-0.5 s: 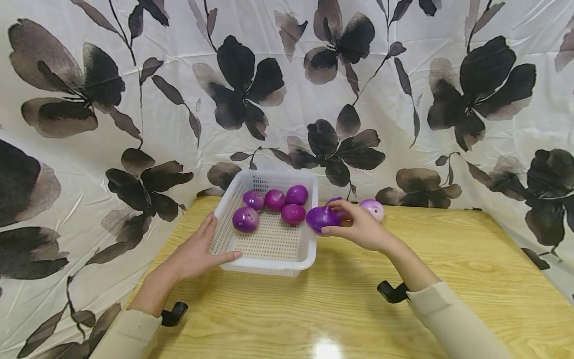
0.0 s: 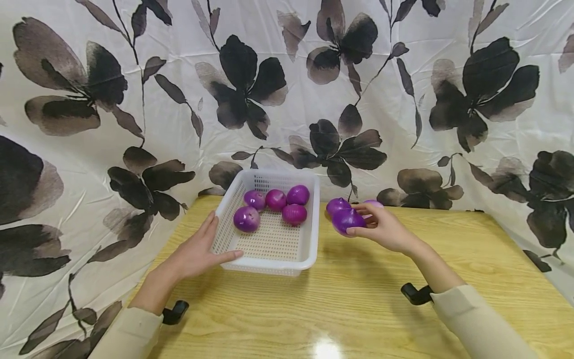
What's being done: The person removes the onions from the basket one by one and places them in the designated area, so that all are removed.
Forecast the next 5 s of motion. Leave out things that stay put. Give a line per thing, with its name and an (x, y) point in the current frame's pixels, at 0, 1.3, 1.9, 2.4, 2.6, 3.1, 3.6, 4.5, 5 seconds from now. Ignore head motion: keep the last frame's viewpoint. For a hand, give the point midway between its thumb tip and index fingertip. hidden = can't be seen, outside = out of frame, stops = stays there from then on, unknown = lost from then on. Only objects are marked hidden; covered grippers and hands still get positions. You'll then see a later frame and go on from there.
dark purple onion: (348, 221) (400, 208) (402, 211) stops
right hand: (342, 219) (393, 206) (394, 210) (396, 212) (397, 213) (398, 213) (401, 217) (393, 220) (366, 217)

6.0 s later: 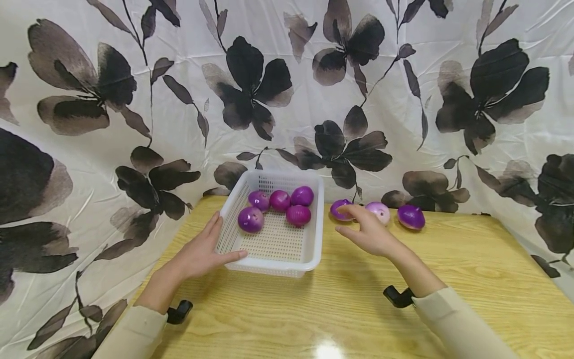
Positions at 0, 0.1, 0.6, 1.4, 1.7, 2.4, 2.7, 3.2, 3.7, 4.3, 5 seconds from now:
magenta onion: (299, 215) (299, 215) (299, 215) (299, 215) (292, 215) (288, 223) (287, 225) (284, 223) (283, 208) (288, 206) (314, 207)
right hand: (327, 218) (323, 216) (299, 210) (285, 208) (283, 217) (280, 224) (277, 224) (276, 223) (274, 207) (280, 206) (305, 208)

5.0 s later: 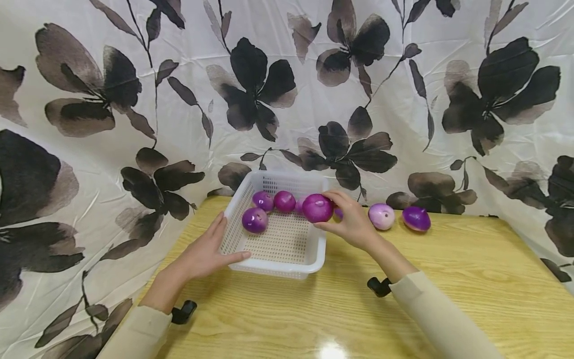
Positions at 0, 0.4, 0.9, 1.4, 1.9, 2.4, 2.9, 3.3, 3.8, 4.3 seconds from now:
magenta onion: (317, 208) (332, 210) (343, 217) (348, 231) (348, 236) (348, 236) (348, 236) (341, 235) stops
right hand: (309, 209) (323, 211) (335, 218) (339, 228) (338, 233) (339, 235) (339, 234) (343, 235) (346, 237) (352, 234)

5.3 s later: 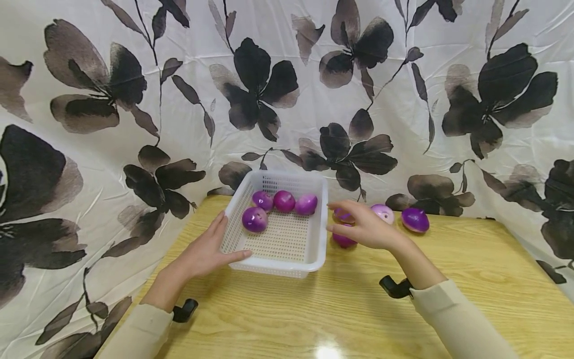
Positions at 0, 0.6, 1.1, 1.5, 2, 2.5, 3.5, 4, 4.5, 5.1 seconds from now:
purple and cream onion: (255, 220) (255, 220) (255, 220) (255, 220) (255, 220) (254, 220) (252, 224) (251, 218) (253, 207) (271, 203)
right hand: (319, 216) (291, 203) (277, 189) (264, 191) (256, 203) (250, 214) (244, 223) (242, 217) (242, 207) (259, 201)

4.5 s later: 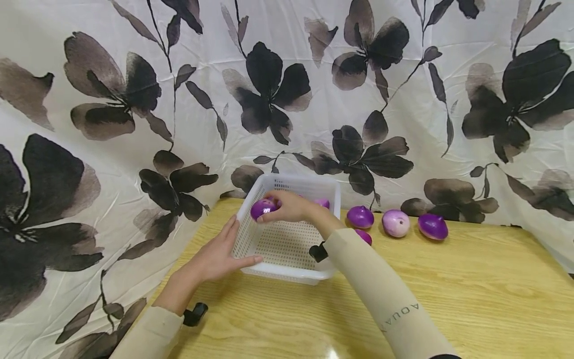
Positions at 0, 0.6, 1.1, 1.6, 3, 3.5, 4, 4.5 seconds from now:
purple and cream onion: (264, 210) (283, 207) (312, 211) (338, 215) (391, 242) (395, 245) stops
right hand: (253, 211) (270, 206) (297, 210) (322, 214) (377, 235) (382, 238) stops

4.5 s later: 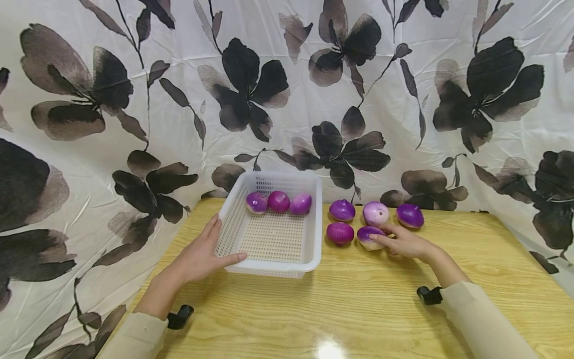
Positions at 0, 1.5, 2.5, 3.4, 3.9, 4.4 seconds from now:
right hand: (363, 232) (369, 241) (377, 240) (353, 231) (317, 213) (298, 201)

